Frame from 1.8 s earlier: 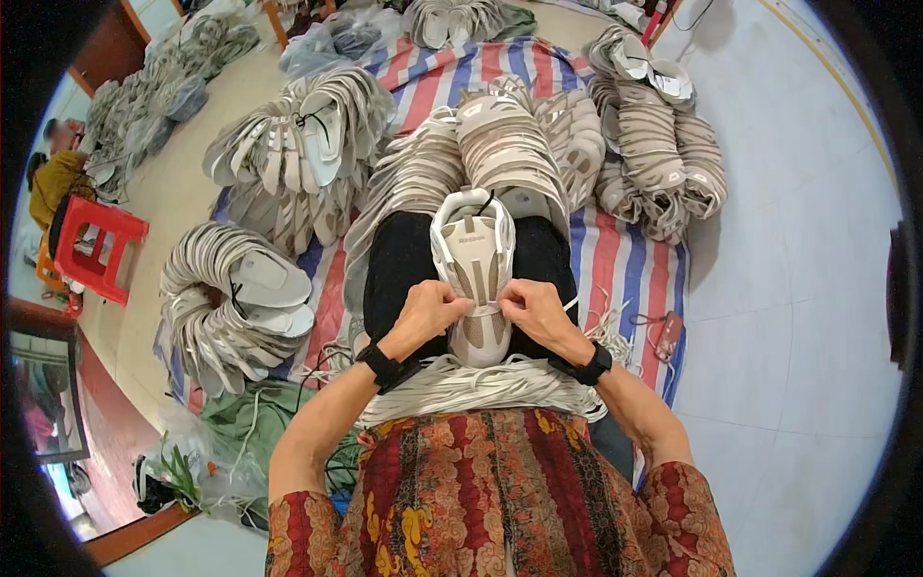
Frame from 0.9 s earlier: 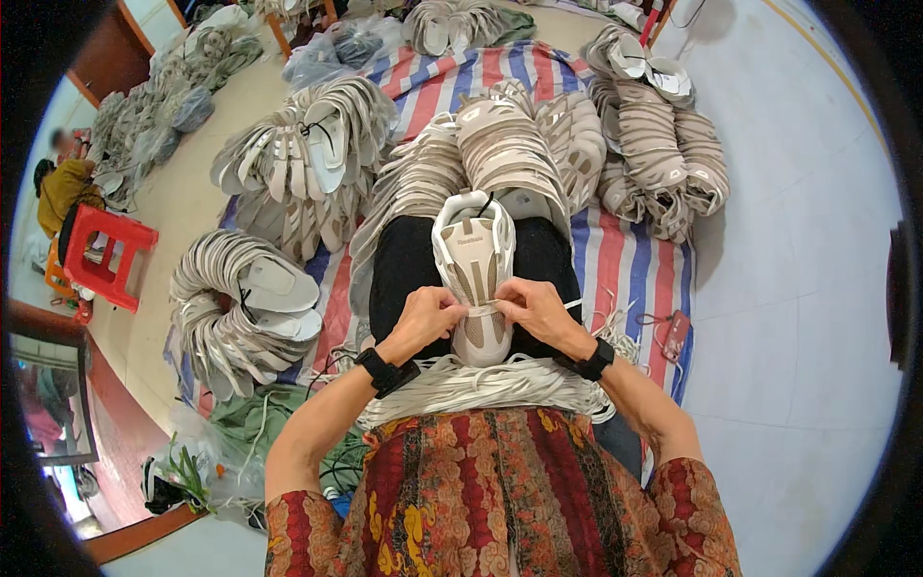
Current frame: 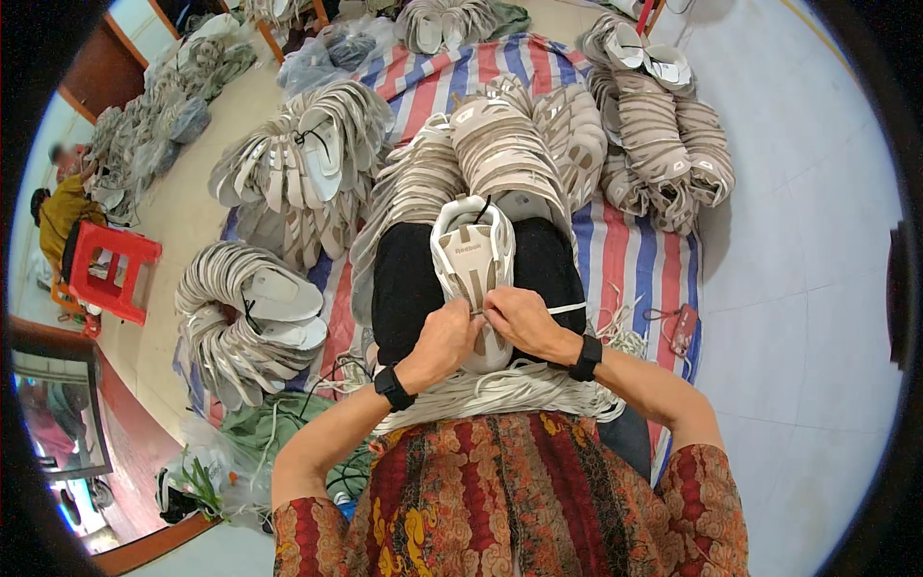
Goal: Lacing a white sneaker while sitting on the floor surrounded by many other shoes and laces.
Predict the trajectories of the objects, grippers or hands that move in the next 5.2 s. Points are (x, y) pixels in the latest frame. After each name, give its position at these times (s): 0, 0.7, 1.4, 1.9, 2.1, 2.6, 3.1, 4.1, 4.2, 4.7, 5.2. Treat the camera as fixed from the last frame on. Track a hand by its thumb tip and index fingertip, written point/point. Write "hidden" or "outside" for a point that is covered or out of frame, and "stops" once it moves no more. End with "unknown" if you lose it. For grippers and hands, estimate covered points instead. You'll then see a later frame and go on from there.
white and beige sneaker: (475, 277) (476, 279) (471, 281) (484, 286) (486, 290) (484, 294) (484, 303) (479, 284) (479, 284) (488, 291) (476, 283)
flat white shoelace: (479, 313) (475, 310) (482, 310) (495, 317) (499, 322) (494, 330) (490, 342) (485, 305) (482, 305) (490, 305) (490, 304)
left hand: (481, 320)/(465, 319) (231, 334)/(231, 332) (453, 313)/(446, 313) (310, 316)/(300, 330) (264, 343)/(255, 355) (134, 443)/(135, 450) (106, 472)/(112, 474) (286, 273)/(283, 257) (363, 264)/(366, 254) (491, 272)/(492, 278) (497, 293)/(487, 290)
right hand: (488, 311)/(492, 308) (539, 308)/(542, 313) (602, 324)/(608, 334) (774, 357)/(775, 368) (803, 371)/(804, 378) (855, 390)/(856, 386) (871, 376)/(874, 370) (560, 291)/(552, 283) (519, 295)/(513, 295) (506, 303)/(506, 302) (504, 304)/(508, 308)

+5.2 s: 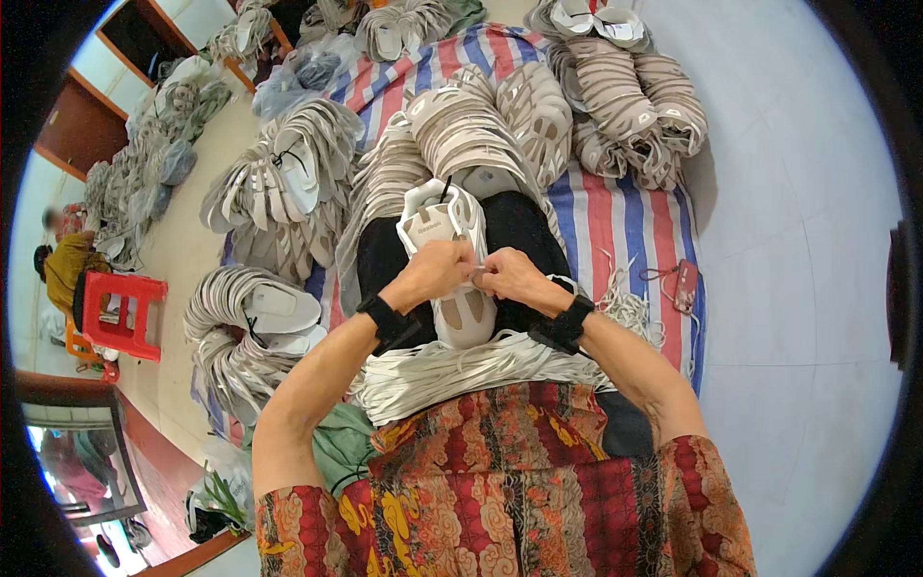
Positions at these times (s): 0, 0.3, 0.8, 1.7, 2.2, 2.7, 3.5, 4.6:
flat white shoelace: (469, 281) (474, 278) (457, 284) (463, 277) (456, 288) (455, 297) stops
left hand: (472, 268)/(464, 268) (471, 269)/(467, 267) (445, 250)/(449, 248) (452, 271)/(451, 260) (394, 230)/(392, 207) (448, 299)/(452, 306) (456, 299)/(456, 308) (452, 299)/(437, 289)
right hand: (483, 279)/(489, 283) (481, 279)/(483, 284) (475, 281)/(465, 259) (474, 280)/(476, 259) (473, 278)/(470, 267) (456, 280)/(456, 282) (464, 292)/(460, 295) (454, 286)/(452, 282)

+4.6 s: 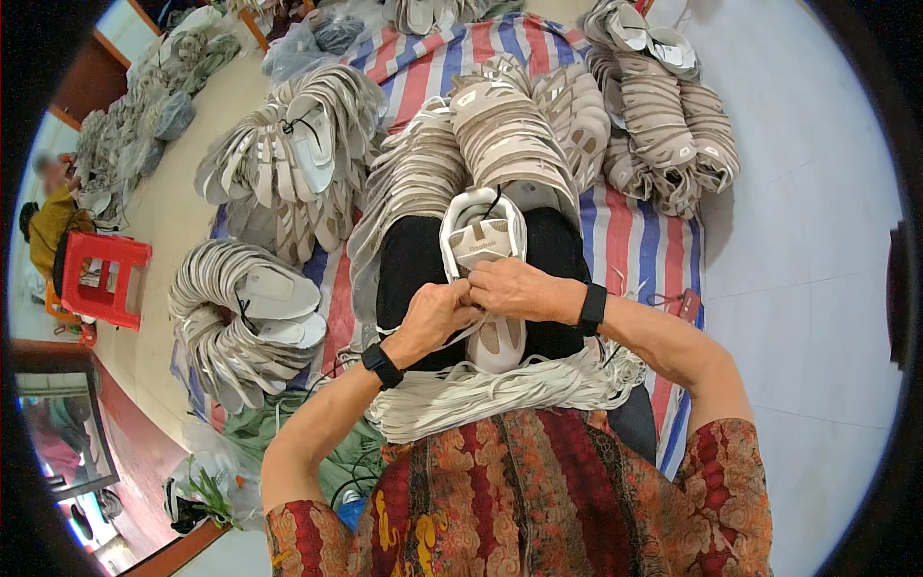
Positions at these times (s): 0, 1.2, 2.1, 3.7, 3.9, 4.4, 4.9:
flat white shoelace: (480, 317) (488, 307) (495, 302) (496, 304) (496, 304) (491, 309) (532, 315)
left hand: (479, 315)/(465, 303) (472, 217)/(479, 232) (480, 231)/(482, 224) (446, 208)/(454, 193) (448, 212)/(454, 197) (435, 213)/(442, 202) (513, 377)/(525, 358)
right hand: (484, 303)/(482, 298) (484, 255)/(492, 243) (492, 216)/(487, 223) (472, 219)/(469, 232) (464, 221)/(460, 234) (470, 262)/(466, 285) (641, 163)/(621, 163)

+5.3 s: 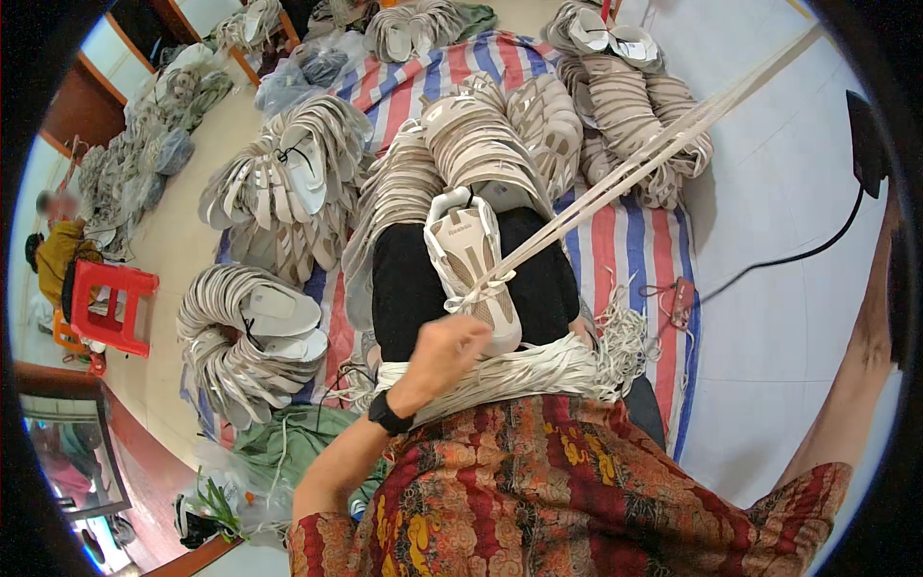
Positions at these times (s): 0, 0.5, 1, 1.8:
flat white shoelace: (482, 288) (480, 292) (507, 267) (527, 255)
left hand: (482, 342)/(484, 325) (445, 299)/(442, 299) (496, 299)/(494, 289) (503, 299)/(498, 296)
right hand: (599, 112)/(582, 117) (640, 82)/(621, 87) (708, 60)/(688, 60) (772, 61)/(755, 58)

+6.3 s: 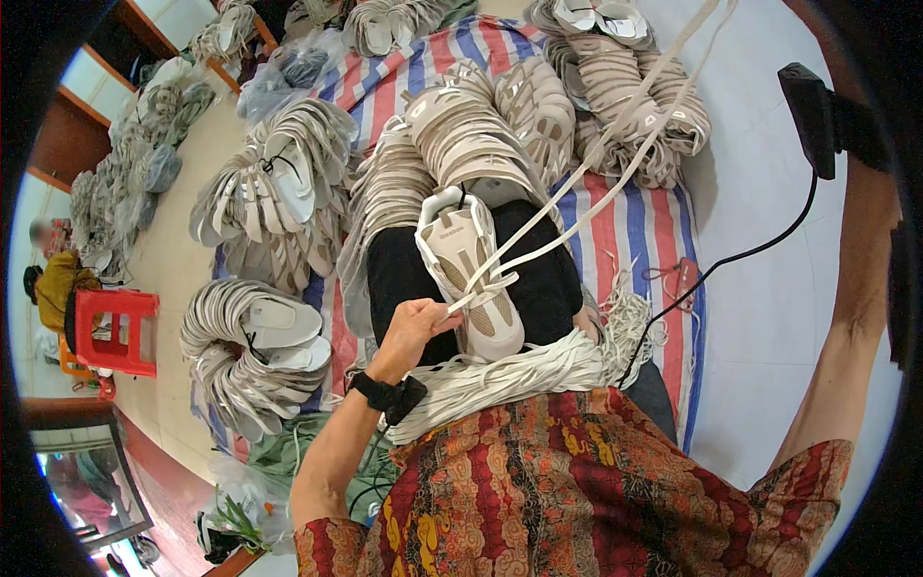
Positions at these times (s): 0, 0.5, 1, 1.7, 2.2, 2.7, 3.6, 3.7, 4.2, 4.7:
flat white shoelace: (477, 291) (477, 295) (476, 302) (506, 259) (474, 281) (470, 287) stops
left hand: (445, 303)/(440, 322) (515, 357)/(513, 346) (512, 348)/(523, 330) (505, 273)/(507, 275) (234, 278)/(248, 301) (333, 306)/(337, 308) (433, 282)/(421, 288) (442, 284)/(424, 295) (430, 300)/(421, 308) (445, 282)/(448, 316)

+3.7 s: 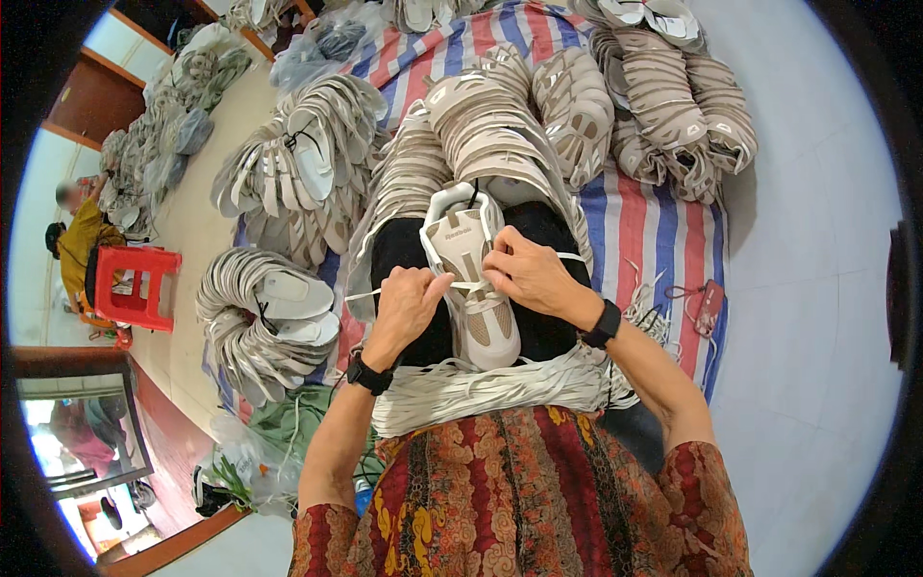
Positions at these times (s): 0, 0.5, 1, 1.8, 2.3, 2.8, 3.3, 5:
flat white shoelace: (475, 287) (470, 293) (474, 293) (478, 293) (478, 300) (474, 307) (481, 293) (485, 298)
left hand: (445, 282)/(426, 291) (430, 298)/(421, 305) (448, 282)/(447, 316) (348, 335)/(343, 340) (166, 423)/(170, 431) (134, 463)/(136, 461) (280, 292)/(278, 268) (479, 258)/(484, 263)
right hand: (489, 277)/(494, 268) (489, 288)/(502, 280) (498, 294)/(496, 279) (630, 232)/(637, 231) (866, 254)/(867, 258) (887, 324)/(891, 313) (544, 267)/(535, 255) (505, 276)/(506, 274)

